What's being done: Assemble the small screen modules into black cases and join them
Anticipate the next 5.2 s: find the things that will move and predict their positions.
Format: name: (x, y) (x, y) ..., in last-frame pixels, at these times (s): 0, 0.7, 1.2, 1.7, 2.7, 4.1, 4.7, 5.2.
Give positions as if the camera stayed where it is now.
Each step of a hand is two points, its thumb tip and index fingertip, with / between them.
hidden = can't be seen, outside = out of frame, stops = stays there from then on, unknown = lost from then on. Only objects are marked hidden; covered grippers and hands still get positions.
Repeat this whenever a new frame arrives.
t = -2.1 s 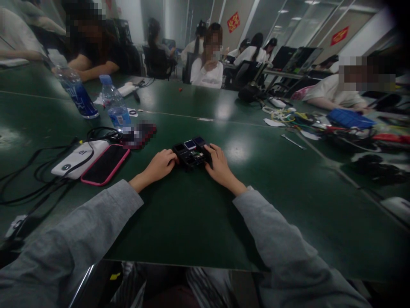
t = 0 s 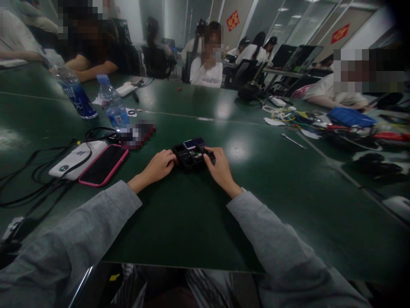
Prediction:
right hand: (206, 155)/(205, 149) (213, 150)/(210, 147) (214, 149)/(211, 147) (212, 150)/(210, 147) (210, 152)/(209, 147) (204, 155)/(204, 148) stops

